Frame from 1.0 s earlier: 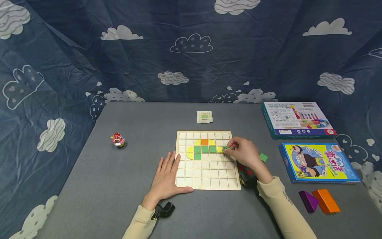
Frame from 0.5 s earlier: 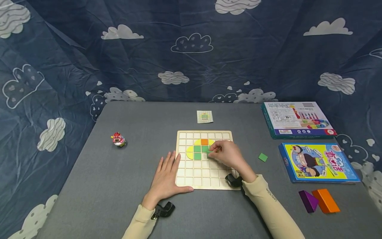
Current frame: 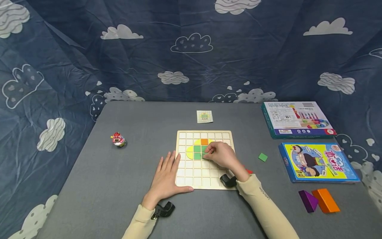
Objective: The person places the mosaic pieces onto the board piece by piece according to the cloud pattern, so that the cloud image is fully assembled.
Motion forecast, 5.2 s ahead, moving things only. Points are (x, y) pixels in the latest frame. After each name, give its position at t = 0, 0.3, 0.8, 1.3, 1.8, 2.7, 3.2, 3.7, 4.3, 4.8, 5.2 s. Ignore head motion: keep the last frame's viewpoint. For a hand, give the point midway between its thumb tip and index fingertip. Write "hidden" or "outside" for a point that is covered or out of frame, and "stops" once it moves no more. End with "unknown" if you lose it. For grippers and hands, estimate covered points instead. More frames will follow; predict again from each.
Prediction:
green square tile: (263, 157) (263, 157) (263, 157) (263, 157) (263, 157) hidden hidden (263, 157) (261, 158) (253, 157) (230, 157)
right hand: (210, 155) (210, 155) (210, 154) (211, 154) (212, 155) (251, 148) (265, 152) (267, 157) (264, 158) (257, 158) (238, 157)

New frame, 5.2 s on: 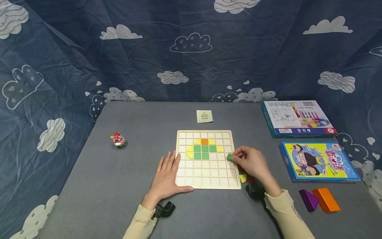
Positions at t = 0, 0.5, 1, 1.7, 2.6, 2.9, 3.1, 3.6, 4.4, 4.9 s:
green square tile: (230, 157) (215, 156) stops
right hand: (238, 157) (223, 155) (220, 154) (220, 153) (236, 157) (245, 162) (246, 168) (248, 176) (249, 177) (251, 178)

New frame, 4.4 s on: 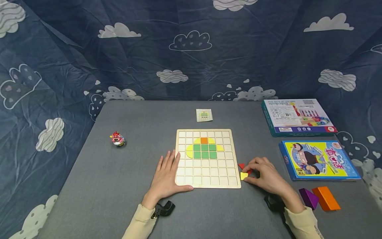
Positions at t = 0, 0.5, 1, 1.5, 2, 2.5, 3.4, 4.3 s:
yellow quarter-circle tile: (244, 175) (244, 177) (244, 177) (237, 163) (223, 156) stops
right hand: (249, 176) (251, 177) (252, 177) (243, 163) (230, 154) (227, 153) (235, 153) (246, 166)

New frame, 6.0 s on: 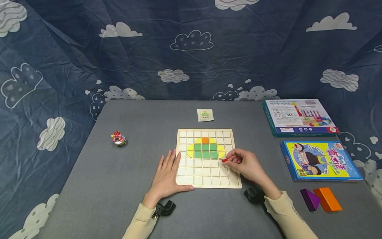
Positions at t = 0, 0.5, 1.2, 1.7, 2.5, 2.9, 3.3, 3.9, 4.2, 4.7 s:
red triangle tile: (224, 160) (205, 160) (198, 163) stops
right hand: (231, 161) (211, 160) (204, 162) (204, 163) (204, 162) (204, 163) (210, 163) (244, 159) (252, 166) (254, 171)

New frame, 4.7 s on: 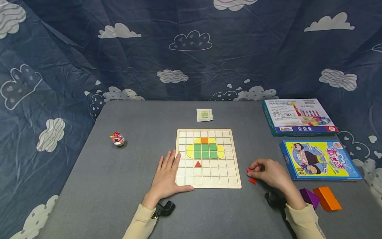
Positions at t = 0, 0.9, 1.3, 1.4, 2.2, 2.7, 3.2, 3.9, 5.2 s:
red triangle tile: (249, 171) (244, 166) (230, 162) (226, 162) (206, 164) stops
right hand: (253, 171) (250, 166) (236, 163) (232, 163) (212, 163) (211, 163) (210, 163) (213, 162) (253, 175)

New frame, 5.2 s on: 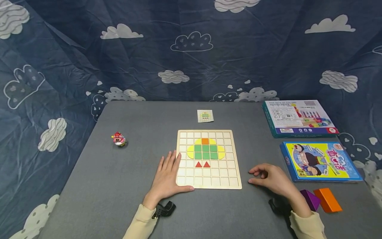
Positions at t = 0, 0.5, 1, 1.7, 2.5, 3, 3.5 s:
red triangle tile: hidden (253, 180) (253, 179) (244, 172) (216, 163) (214, 165) hidden
right hand: (253, 175) (256, 179) (257, 180) (249, 172) (222, 163) (220, 164) unknown

